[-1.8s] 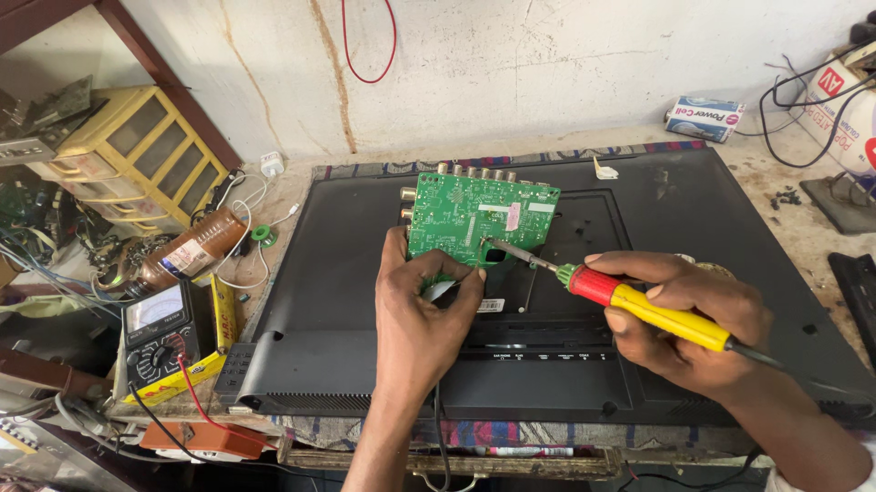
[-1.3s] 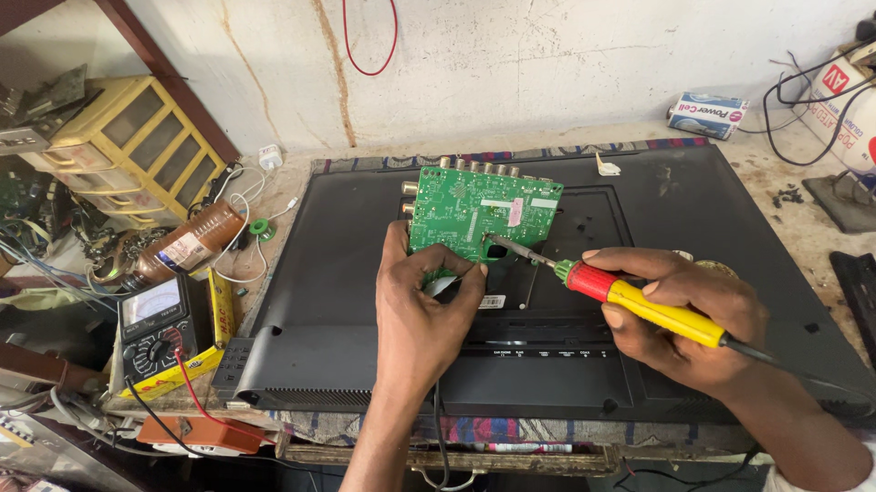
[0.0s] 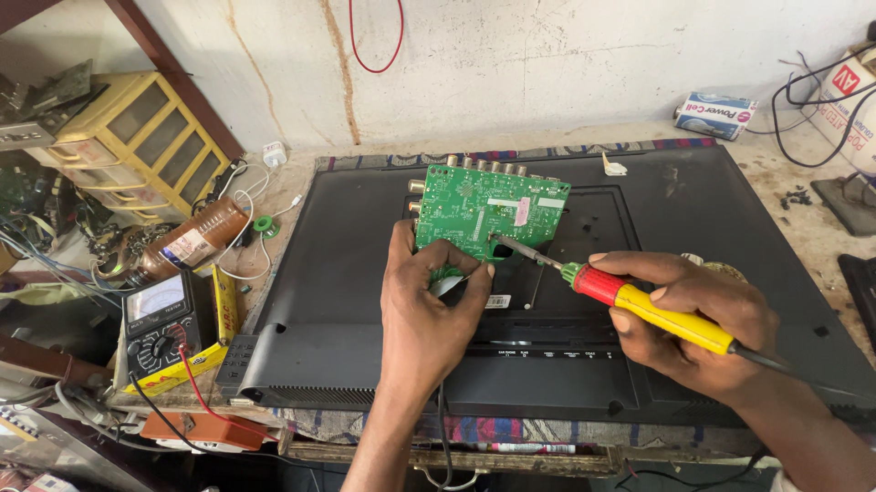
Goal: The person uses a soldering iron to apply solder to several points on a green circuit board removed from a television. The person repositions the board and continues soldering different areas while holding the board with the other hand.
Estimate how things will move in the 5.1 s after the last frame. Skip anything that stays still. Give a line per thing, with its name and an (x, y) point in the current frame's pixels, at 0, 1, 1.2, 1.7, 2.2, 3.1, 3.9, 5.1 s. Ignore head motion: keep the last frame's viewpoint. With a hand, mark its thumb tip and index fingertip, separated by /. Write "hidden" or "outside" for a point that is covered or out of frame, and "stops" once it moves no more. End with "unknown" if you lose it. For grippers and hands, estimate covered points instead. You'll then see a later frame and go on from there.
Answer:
red and yellow soldering iron: (616, 292) (616, 289) (613, 292) (616, 289) (621, 295) (803, 230) (669, 181) (545, 212)
green circuit board: (486, 212) (486, 212) (486, 211) (487, 211) (485, 212) (479, 215) (471, 215) (462, 216)
small round yellow flux tin: (720, 272) (720, 272) (720, 272) (720, 272) (720, 272) (720, 282) (613, 235) (523, 272)
right hand: (620, 316)/(659, 291) (621, 317)/(653, 287) (621, 318)/(653, 289) (622, 317)/(655, 288) (625, 315)/(670, 291) (710, 299)/(785, 225) (606, 273)/(652, 192) (530, 301)/(533, 212)

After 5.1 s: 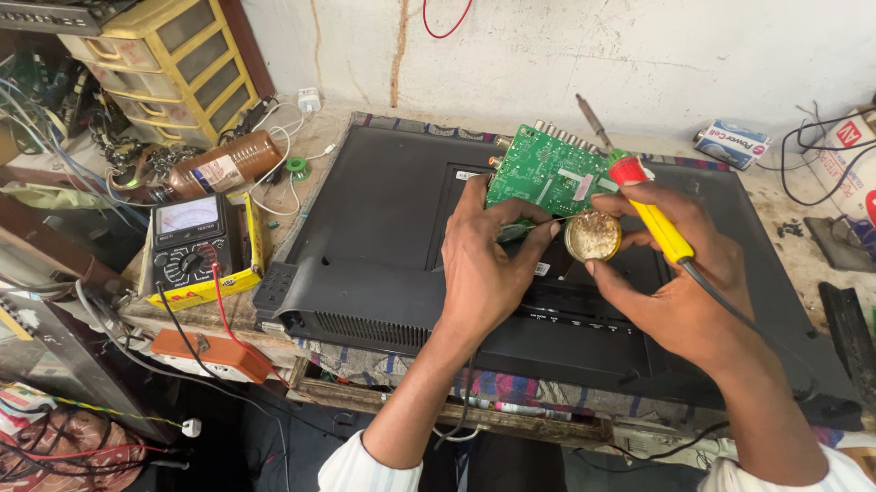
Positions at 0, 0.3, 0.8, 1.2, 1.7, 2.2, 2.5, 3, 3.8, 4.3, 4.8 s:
red and yellow soldering iron: (634, 183) (636, 179) (643, 181) (642, 182) (731, 182) (839, 250) (869, 250) (711, 271) (682, 266) (685, 253) (677, 261)
small round yellow flux tin: (593, 236) (591, 236) (593, 238) (593, 238) (653, 232) (762, 294) (753, 306) hidden hidden hidden hidden
right hand: (593, 263)/(630, 179) (588, 259)/(629, 174) (592, 262)/(634, 180) (589, 263)/(633, 179) (659, 259)/(727, 190) (765, 304)/(822, 242) (844, 278)/(836, 257) (725, 279)/(726, 247) (693, 277)/(688, 247) (699, 260)/(691, 240) (688, 265)/(692, 245)

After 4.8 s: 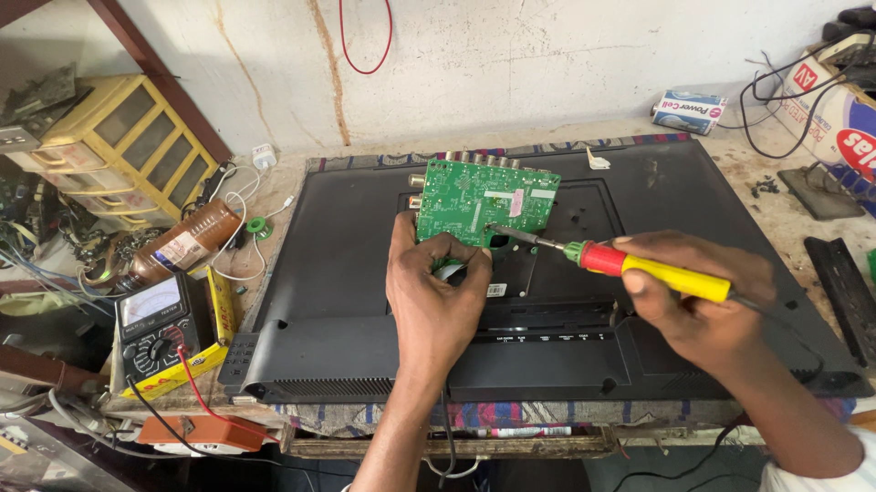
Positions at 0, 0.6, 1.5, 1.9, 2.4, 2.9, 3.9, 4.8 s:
red and yellow soldering iron: (620, 264) (615, 263) (610, 254) (609, 230) (613, 248) (614, 240) (616, 233) (619, 219)
right hand: (631, 266)/(632, 243) (626, 276)/(640, 258) (617, 268)/(630, 248) (619, 243)/(641, 213) (622, 254)/(648, 232) (628, 246)/(650, 226) (631, 235)/(648, 220) (638, 222)/(651, 214)

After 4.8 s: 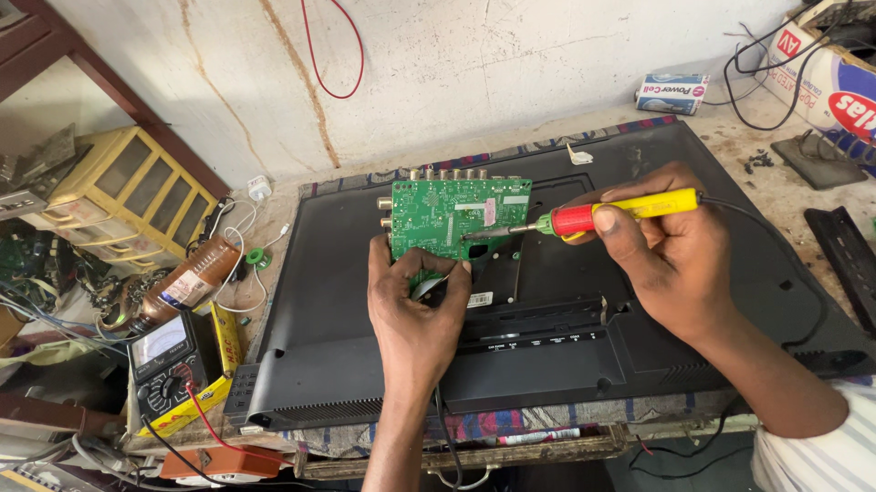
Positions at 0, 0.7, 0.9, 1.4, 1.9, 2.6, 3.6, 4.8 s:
right hand: (606, 219)/(620, 209) (610, 222)/(619, 208) (610, 225)/(619, 210) (611, 226)/(620, 209) (609, 225)/(621, 210) (610, 226)/(621, 207) (603, 229)/(616, 218) (599, 240)/(598, 226)

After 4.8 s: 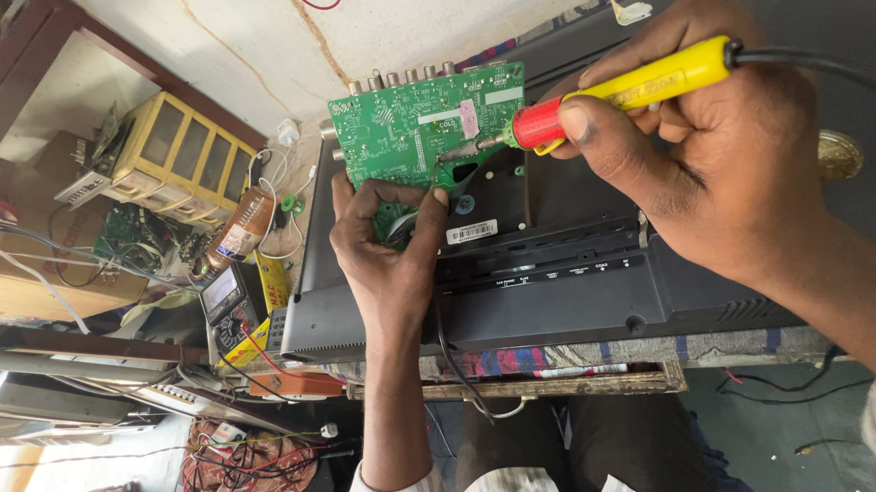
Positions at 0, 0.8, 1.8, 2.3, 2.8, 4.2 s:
red and yellow soldering iron: (558, 118) (560, 120) (563, 117) (578, 104) (576, 102) (571, 97)
right hand: (573, 127)/(583, 105) (574, 129)/(588, 103) (584, 118)/(594, 101) (593, 109)/(606, 88) (597, 107)/(606, 89) (593, 111)/(620, 56)

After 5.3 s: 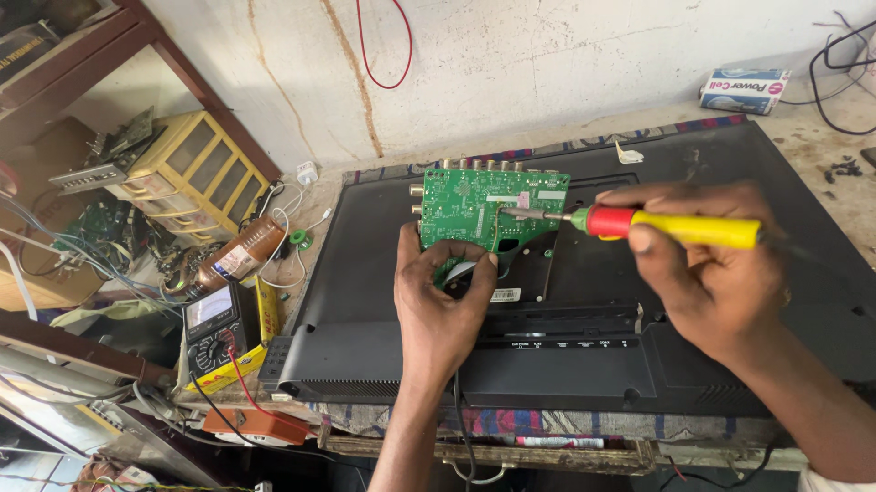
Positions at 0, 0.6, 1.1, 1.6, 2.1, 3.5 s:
red and yellow soldering iron: (627, 223) (628, 224) (627, 227) (624, 234) (618, 238) outside
short thin copper wire: (495, 231) (496, 230) (495, 230) (496, 230) (495, 230) (439, 209)
left hand: (488, 262)/(480, 257) (486, 262)/(481, 257) (486, 262)/(481, 258) (488, 263)/(481, 257) (488, 261)/(480, 256) (438, 252)/(431, 257)
right hand: (641, 234)/(664, 203) (645, 234)/(669, 206) (639, 237)/(668, 207) (633, 244)/(663, 215) (624, 250)/(655, 220) outside

